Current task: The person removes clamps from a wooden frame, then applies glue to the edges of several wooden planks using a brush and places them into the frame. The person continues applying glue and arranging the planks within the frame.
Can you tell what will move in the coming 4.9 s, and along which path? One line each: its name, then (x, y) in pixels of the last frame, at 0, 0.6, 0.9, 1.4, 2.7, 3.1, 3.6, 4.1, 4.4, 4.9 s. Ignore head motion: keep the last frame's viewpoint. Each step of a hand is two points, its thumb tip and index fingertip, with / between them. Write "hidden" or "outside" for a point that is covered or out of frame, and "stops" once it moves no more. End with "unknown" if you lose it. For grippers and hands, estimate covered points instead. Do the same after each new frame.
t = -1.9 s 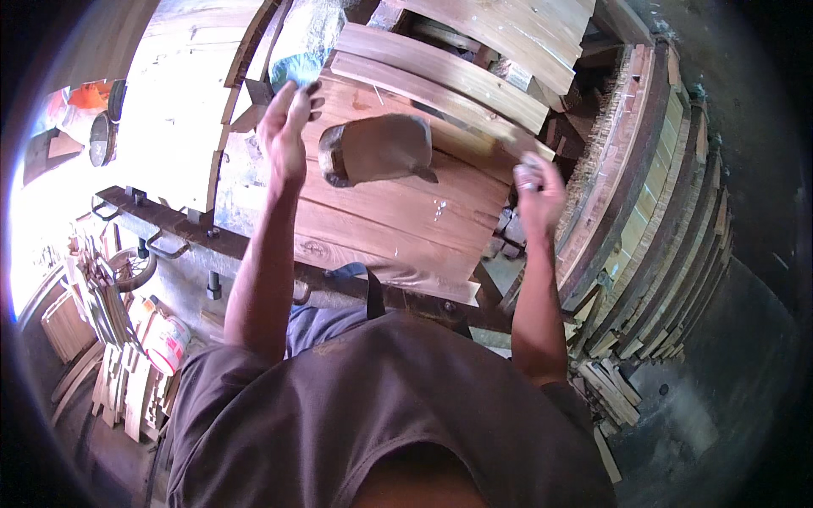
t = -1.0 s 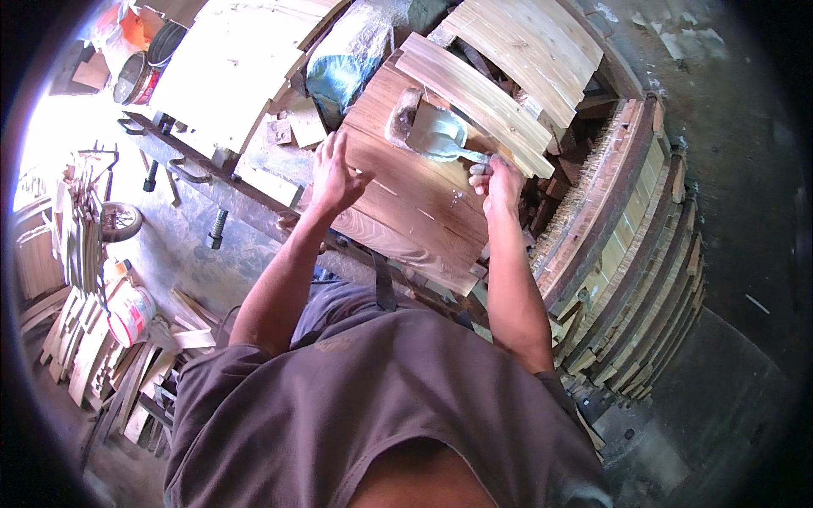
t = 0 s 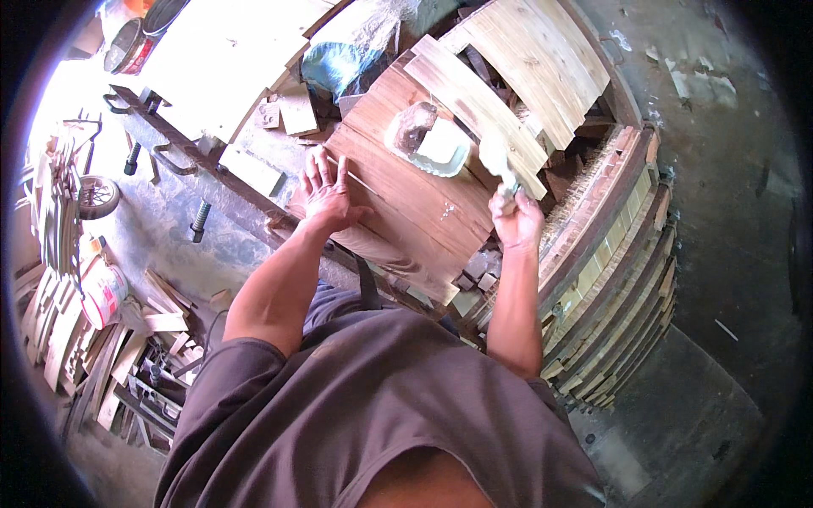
glue brush: (502, 170) (451, 73) (498, 128) (540, 188) (427, 49) (525, 168) (497, 138) (560, 213) (551, 193) (486, 112)
right hand: (522, 189)/(512, 172) (475, 81)/(475, 75) (515, 139)/(518, 132) (555, 208)/(559, 201) (428, 55)/(439, 46) (539, 187)/(540, 175) (507, 145)/(513, 134) (576, 218)/(575, 219) (563, 205)/(566, 205) (502, 122)/(508, 117)

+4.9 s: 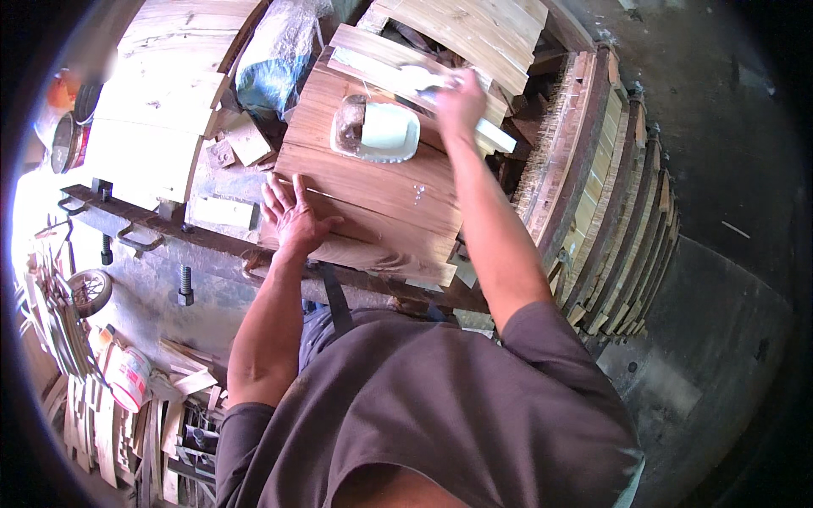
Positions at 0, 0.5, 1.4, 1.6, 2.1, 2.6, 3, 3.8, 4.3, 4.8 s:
glue brush: (426, 80) (456, 107) (363, 40) (417, 113) (412, 159) stops
narrow pale wooden plank: (419, 91) (419, 91) (419, 91) (419, 91) (419, 91) (448, 58) (439, 50) stops
wide pale wooden plank: (417, 62) (417, 62) (417, 62) (417, 62) (417, 62) (417, 62) (417, 62) (417, 62) (428, 83) (408, 113)
right hand: (445, 86)/(450, 78) (476, 109)/(476, 105) (391, 45)/(395, 46) (438, 118)/(438, 118) (459, 160)/(486, 139) (514, 122)/(518, 124) (508, 104)/(508, 113) (512, 112)/(510, 122) (504, 144)/(507, 135) (506, 166)/(515, 147)

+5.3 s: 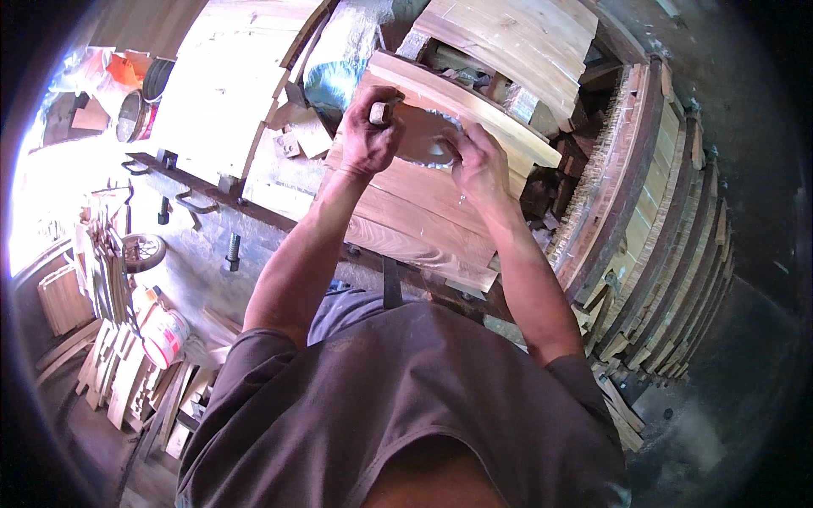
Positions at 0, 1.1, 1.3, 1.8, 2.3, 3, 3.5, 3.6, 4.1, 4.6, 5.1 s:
cut plastic glue jug: (417, 133) (382, 136) (372, 125) (366, 144) (357, 148) stops
glue brush: (443, 151) (441, 167) (461, 128) (439, 63) (512, 113) (571, 166) (518, 127) (489, 106) (390, 42) (526, 138) (570, 168)
left hand: (395, 119)/(396, 93) (355, 125)/(350, 99) (343, 109)/(335, 82) (341, 134)/(334, 109) (331, 204)/(308, 172) (317, 212)/(308, 194) (321, 214)/(314, 197) stops
right hand: (458, 149)/(445, 136) (483, 153)/(472, 155) (497, 126)/(481, 126) (462, 56)/(461, 57) (531, 120)/(531, 115) (584, 183)/(585, 175) (536, 137)/(538, 128) (508, 113)/(508, 105) (422, 46)/(421, 49) (534, 137)/(532, 140) (592, 177)/(590, 184)

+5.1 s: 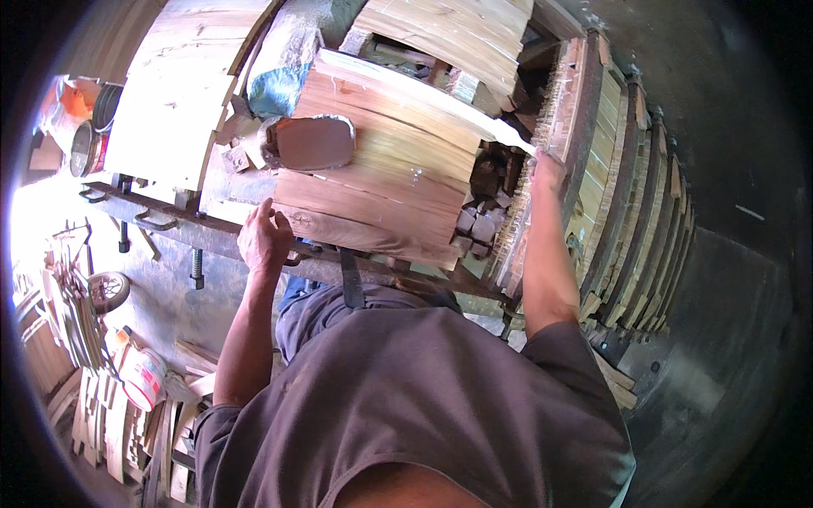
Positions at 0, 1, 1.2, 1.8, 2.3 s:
glue brush: (516, 140) (379, 83) (354, 153) stops
left hand: (276, 215)/(268, 202) (283, 218)/(273, 203) (274, 216)/(266, 204) (279, 99)/(277, 81) (332, 52)/(329, 40)
right hand: (538, 145)/(537, 152) (386, 78)/(384, 87) (359, 152)/(357, 144) (480, 148)/(492, 142) (501, 119)/(504, 121)

